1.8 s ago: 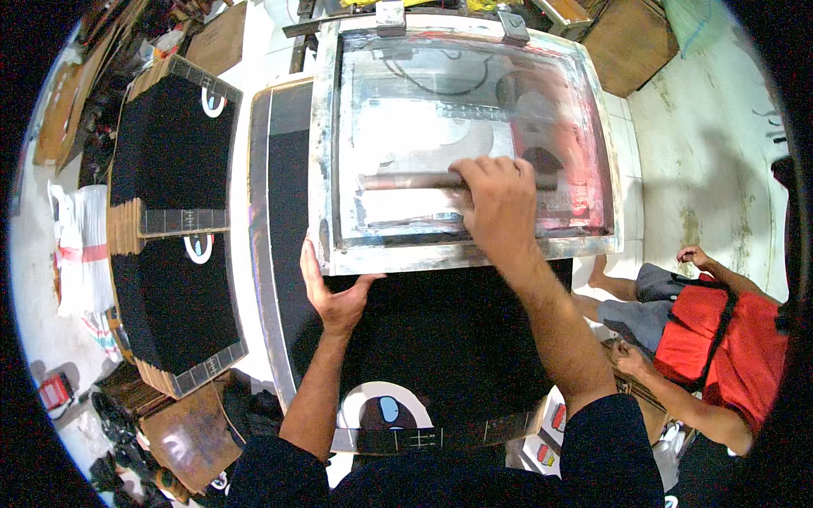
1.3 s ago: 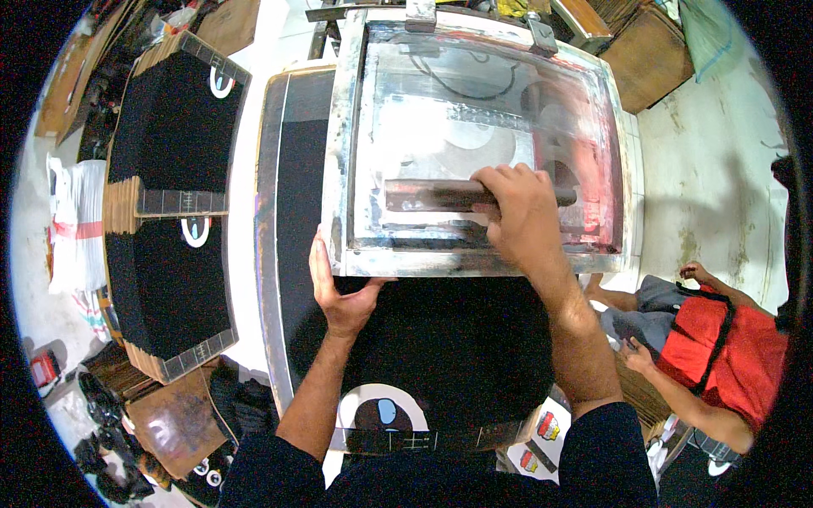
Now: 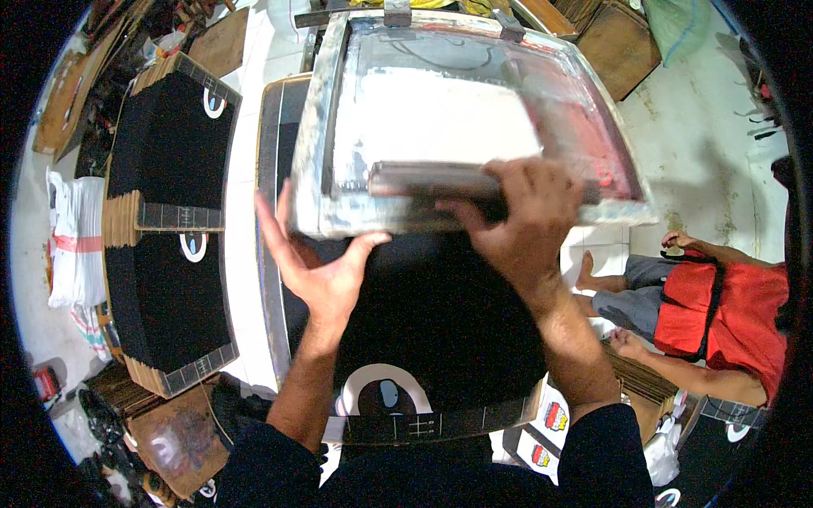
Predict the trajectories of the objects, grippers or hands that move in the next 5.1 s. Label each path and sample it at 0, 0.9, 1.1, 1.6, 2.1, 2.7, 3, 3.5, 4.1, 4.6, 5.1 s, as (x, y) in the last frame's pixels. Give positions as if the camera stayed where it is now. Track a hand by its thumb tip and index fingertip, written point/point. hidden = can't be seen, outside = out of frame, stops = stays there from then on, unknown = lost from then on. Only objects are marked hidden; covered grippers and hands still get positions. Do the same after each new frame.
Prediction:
hinged screen printing frame: (464, 117) outside outside outside outside outside outside outside outside outside outside
wooden squeegee: (483, 182) outside outside outside outside hidden hidden hidden hidden hidden hidden
board with black printed fabric: hidden hidden hidden hidden hidden hidden hidden (303, 301) (237, 264) (140, 253) (328, 222)
right hand: (446, 205)/(492, 170) outside outside outside unknown

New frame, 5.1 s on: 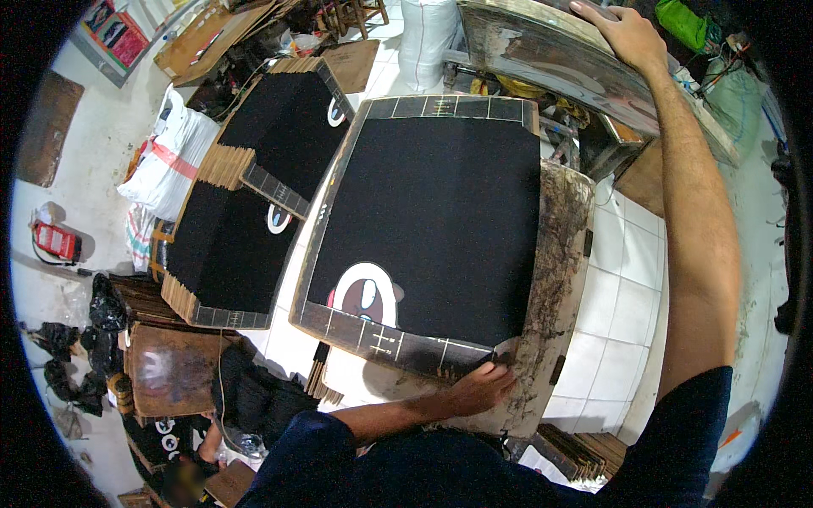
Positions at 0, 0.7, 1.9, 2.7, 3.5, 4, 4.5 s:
hinged screen printing frame: (584, 63) (580, 79) (589, 91) (599, 108) (594, 109) (597, 92) (589, 93)
board with black printed fabric: (426, 229) (430, 231) (478, 270) (462, 297) (465, 289) stops
left hand: (499, 395)/(517, 381) (295, 271)/(299, 282) (323, 317)/(331, 327) (329, 342)/(321, 344) (341, 338)/(320, 333) (345, 337)/(323, 334) (369, 304)/(340, 285)
right hand: (577, 7)/(614, 25) (577, 17)/(613, 32) (576, 28)/(615, 44) (571, 33)/(611, 49) (575, 12)/(627, 34) (575, 16)/(615, 34) (568, 35)/(609, 47)

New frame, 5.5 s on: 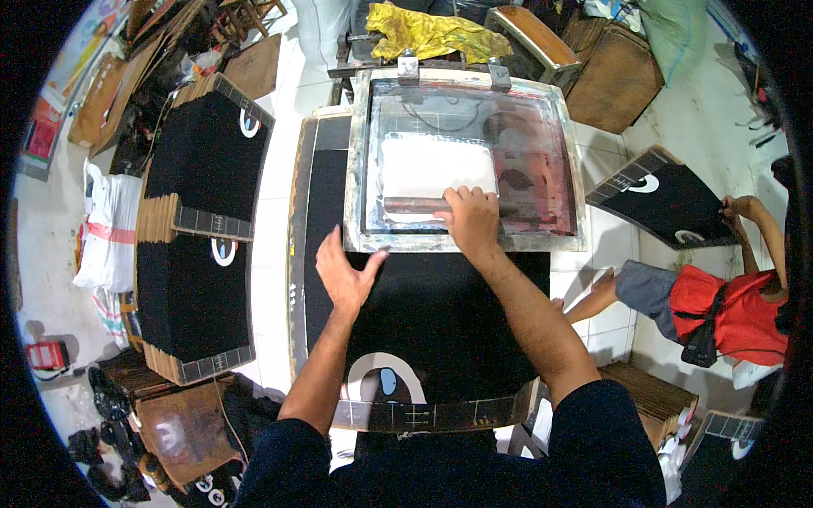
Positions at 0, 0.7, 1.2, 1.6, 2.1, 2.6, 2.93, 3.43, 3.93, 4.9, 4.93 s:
hinged screen printing frame: (464, 159) (458, 160) (458, 160) (458, 160) (461, 163) (457, 163) (456, 161) (456, 159) (460, 158) (500, 34) (498, 35)
wooden squeegee: (450, 206) (447, 165) (449, 141) (451, 211) (444, 209) (452, 194) (453, 205) (449, 131) (456, 229) hidden hidden
left hand: (381, 254)/(335, 231) (394, 262)/(344, 226) (392, 263)/(344, 227) (392, 260)/(344, 225) (392, 258)/(339, 225) (390, 259)/(344, 227) (392, 260)/(345, 227) (392, 259)/(345, 227) (390, 254)/(343, 223) (296, 348)/(296, 348) (297, 354)/(298, 353)
right hand: (436, 216)/(448, 199) (449, 174)/(444, 163) (452, 144)/(447, 132) (454, 219)/(449, 205) (456, 211)/(446, 196) (451, 199)/(449, 185) (453, 213)/(454, 192) (447, 141)/(448, 121) (463, 239)/(455, 222) outside outside

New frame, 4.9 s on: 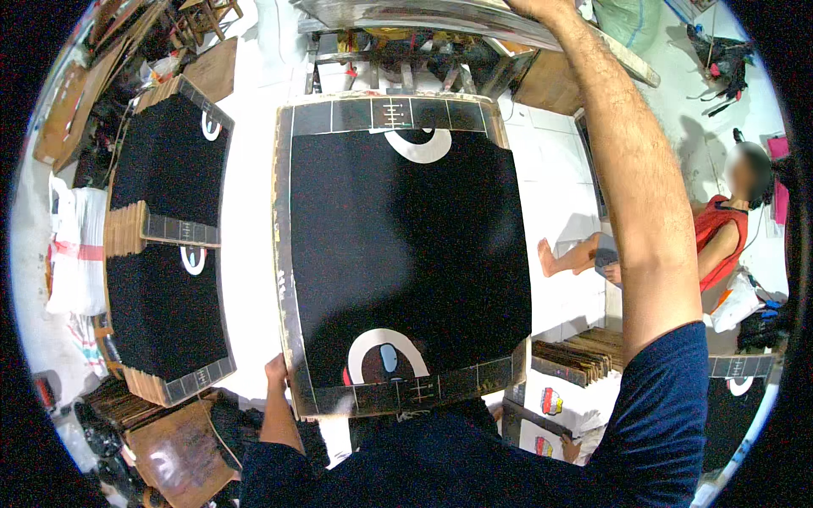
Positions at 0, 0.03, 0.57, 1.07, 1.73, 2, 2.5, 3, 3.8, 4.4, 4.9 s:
hinged screen printing frame: (470, 19) (468, 20) (478, 12) (475, 9) (474, 11) (458, 0) outside outside outside outside (474, 6)
board with black printed fabric: hidden hidden hidden hidden hidden hidden (297, 290) (286, 293) (270, 274) (346, 221) (364, 233)
left hand: (281, 344)/(281, 345) (282, 350)/(282, 350) (278, 367)/(276, 368) (275, 381)/(273, 383) (271, 380)/(272, 383) (292, 390)/(293, 392) (295, 387)/(294, 387) (285, 395)/(286, 394) (345, 434)/(307, 394) (347, 325)/(313, 314) (252, 362)/(269, 377)

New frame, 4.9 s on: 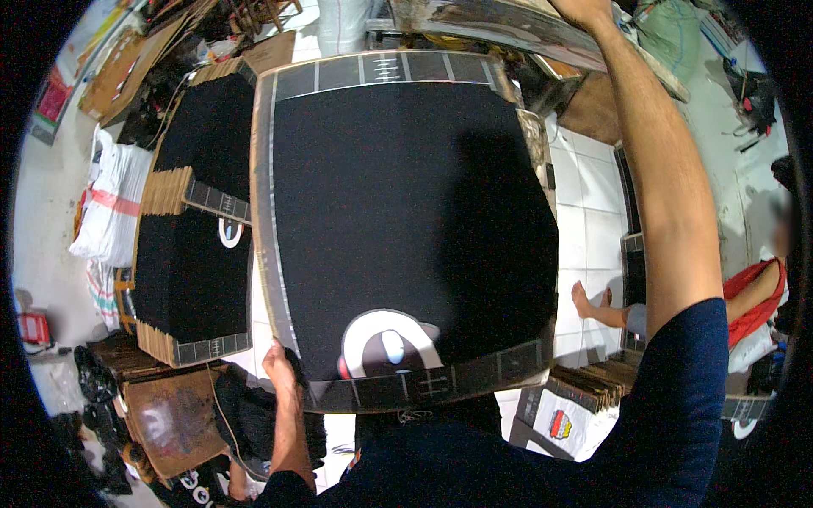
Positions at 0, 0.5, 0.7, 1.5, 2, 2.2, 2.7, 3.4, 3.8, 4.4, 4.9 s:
hinged screen printing frame: (527, 28) (526, 38) (531, 41) (523, 47) (528, 30) (519, 93) (489, 148) (482, 150) stops
wooden squeegee: hidden hidden hidden hidden outside (517, 83) (475, 183) (474, 149) (473, 120) (469, 181) (478, 170)
board with black printed fabric: (406, 229) (441, 263) (436, 262) (440, 252) (439, 244) stops
left hand: (274, 335)/(288, 353) (302, 340)/(311, 359) (321, 350)/(311, 354) (332, 343)/(299, 333) (344, 310)/(305, 295) (366, 148)/(377, 140) (404, 214)/(358, 198) (419, 233)/(372, 194) (419, 232)/(372, 195) (417, 229)/(370, 191) (413, 227)/(375, 193)
right hand: outside outside outside outside outside (487, 91)/(523, 73) (458, 192)/(473, 177) (470, 158)/(472, 146) (471, 125)/(470, 111) (479, 187)/(475, 177) (482, 169)/(477, 161)

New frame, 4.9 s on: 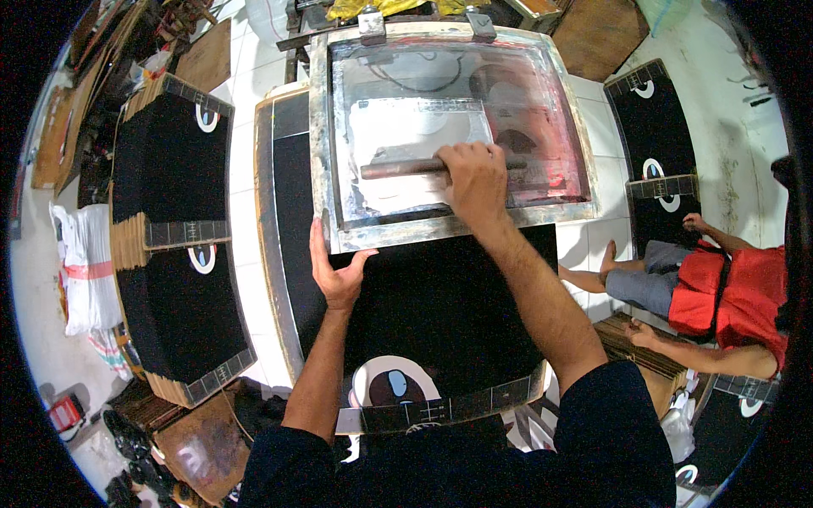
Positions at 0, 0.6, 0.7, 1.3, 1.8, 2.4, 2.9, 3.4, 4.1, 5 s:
hinged screen printing frame: (451, 131) (444, 129) (444, 126) (448, 128) (465, 32) outside outside outside outside outside
wooden squeegee: (443, 166) (433, 109) (429, 87) (449, 202) outside hidden hidden outside outside outside
board with black printed fabric: hidden hidden hidden hidden hidden hidden (303, 289) (255, 283) (207, 366) (334, 218)
left hand: (374, 249)/(317, 221) (376, 250)/(316, 224) (376, 250)/(315, 225) (372, 245)/(319, 217) (299, 132)/(189, 97) (310, 371)/(312, 370) (318, 395)/(313, 392) (252, 350)/(249, 346) (333, 486)/(327, 479) (217, 317)/(231, 329)
right hand: (448, 165)/(440, 155) (431, 116)/(428, 91) (425, 98)/(422, 73) (456, 211)/(447, 194) (433, 19)/outside outside outside outside outside outside

